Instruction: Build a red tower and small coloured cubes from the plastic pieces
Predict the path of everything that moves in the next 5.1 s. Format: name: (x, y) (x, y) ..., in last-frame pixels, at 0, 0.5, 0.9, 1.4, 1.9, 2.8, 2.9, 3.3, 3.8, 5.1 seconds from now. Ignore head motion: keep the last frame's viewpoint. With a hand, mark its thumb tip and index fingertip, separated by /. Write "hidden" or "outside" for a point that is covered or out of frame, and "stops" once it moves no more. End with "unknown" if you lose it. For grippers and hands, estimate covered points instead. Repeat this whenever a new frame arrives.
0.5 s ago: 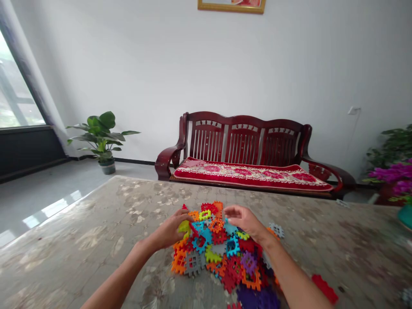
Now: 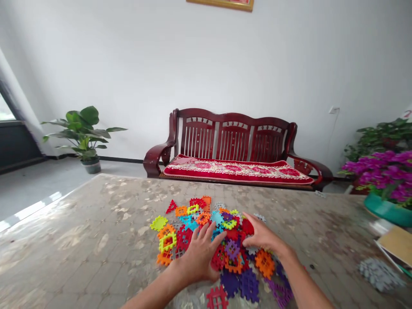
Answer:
pile of colourful plastic building pieces: (216, 245) (216, 243) (215, 244) (213, 247) (215, 246) (212, 242) (211, 241) (210, 238) (212, 238) (212, 241)
left hand: (214, 280)/(225, 234) (213, 252)/(225, 229) (197, 227)/(203, 208) (200, 222)/(200, 208) (210, 222)/(212, 208) (225, 308)/(238, 270) (231, 295)/(241, 267) (229, 249)/(242, 238) (186, 200)/(184, 193) (196, 219)/(194, 209)
right hand: (245, 246)/(241, 214) (236, 227)/(228, 209) (218, 219)/(213, 205) (226, 252)/(224, 218) (238, 230)/(235, 220) (263, 251)/(263, 236) (261, 244)/(260, 231) (252, 223)/(247, 220) (254, 210)/(255, 204) (255, 253)/(252, 239)

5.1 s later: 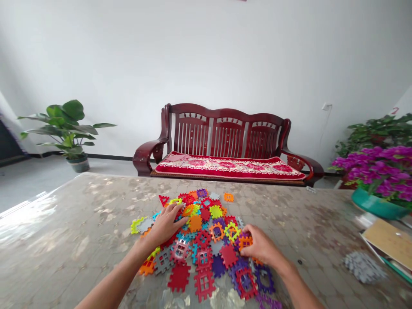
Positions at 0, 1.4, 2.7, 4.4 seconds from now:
pile of colourful plastic building pieces: (202, 240) (198, 238) (199, 235) (197, 231)
left hand: (185, 218)/(184, 208) (206, 239)/(217, 223) (195, 203)/(195, 206) (192, 189)/(193, 194)
right hand: (245, 250)/(243, 236) (235, 210)/(236, 200) (219, 217)/(219, 203) (205, 201)/(200, 195)

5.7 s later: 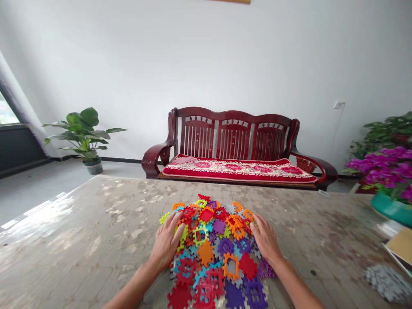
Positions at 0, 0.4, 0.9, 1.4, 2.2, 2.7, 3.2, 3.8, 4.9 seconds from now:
pile of colourful plastic building pieces: (214, 251) (210, 246) (207, 244) (188, 237) (133, 237) (123, 243) (119, 243) (122, 235) (116, 236)
left hand: (179, 225)/(182, 213) (184, 215)/(188, 204) (235, 305)/(251, 293) (203, 306)/(217, 277) (127, 284)/(148, 264) (200, 295)/(216, 280) (159, 303)/(184, 271) (195, 240)/(200, 217) (185, 194)/(177, 189)
right hand: (253, 224)/(252, 215) (240, 213)/(238, 207) (239, 208)/(236, 201) (217, 213)/(215, 207) (170, 209)/(171, 205) (205, 201)/(203, 199) (228, 214)/(229, 209) (228, 213)/(227, 209) (226, 214)/(224, 211)

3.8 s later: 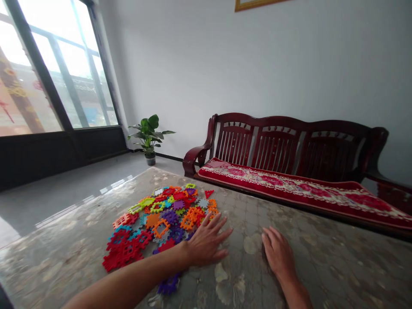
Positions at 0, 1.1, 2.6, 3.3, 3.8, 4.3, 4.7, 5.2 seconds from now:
pile of colourful plastic building pieces: (164, 227) (157, 224) (155, 224) (154, 233) stops
left hand: (225, 255)/(232, 230) (217, 199)/(210, 193) (212, 206)/(208, 197) (212, 228)/(211, 214) (222, 250)/(225, 231) (238, 269)/(241, 247) (230, 273)/(238, 253) (220, 257)/(227, 241)
right hand: (265, 235)/(263, 230) (263, 236)/(259, 232) (265, 240)/(261, 232) (275, 268)/(268, 253) (306, 288)/(297, 268) (369, 301)/(358, 287) (342, 297)/(336, 282) (341, 297)/(335, 283)

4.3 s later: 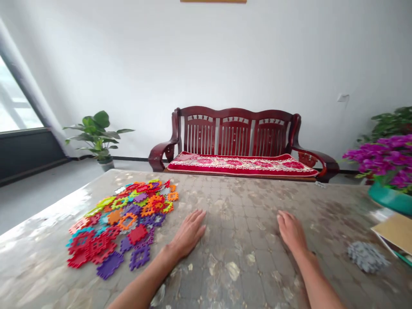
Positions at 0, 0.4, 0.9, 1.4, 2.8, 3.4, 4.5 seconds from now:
left hand: (203, 226)/(206, 212) (197, 230)/(203, 216) (189, 224)/(195, 212) (188, 222)/(193, 210) (189, 219)/(194, 210) (185, 212)/(190, 207) (105, 201)/(109, 198)
right hand: (280, 217)/(277, 213) (268, 221)/(267, 215) (268, 221)/(267, 215) (250, 213)/(248, 211) (246, 215)/(247, 210) (246, 215)/(246, 210) (151, 265)/(151, 225)

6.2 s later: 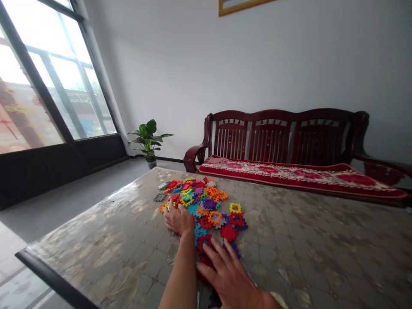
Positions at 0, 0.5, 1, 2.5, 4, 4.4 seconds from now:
pile of colourful plastic building pieces: (205, 215) (207, 209) (206, 210) (211, 211) (214, 222) (212, 223)
left hand: (178, 206)/(168, 199) (196, 206)/(188, 202) (168, 181)/(164, 179) (216, 182)/(214, 179) unknown
right hand: outside/(197, 264) (253, 260)/(242, 253) (229, 204)/(228, 196) (246, 205)/(243, 204) (262, 215)/(259, 215) (263, 216)/(259, 214)

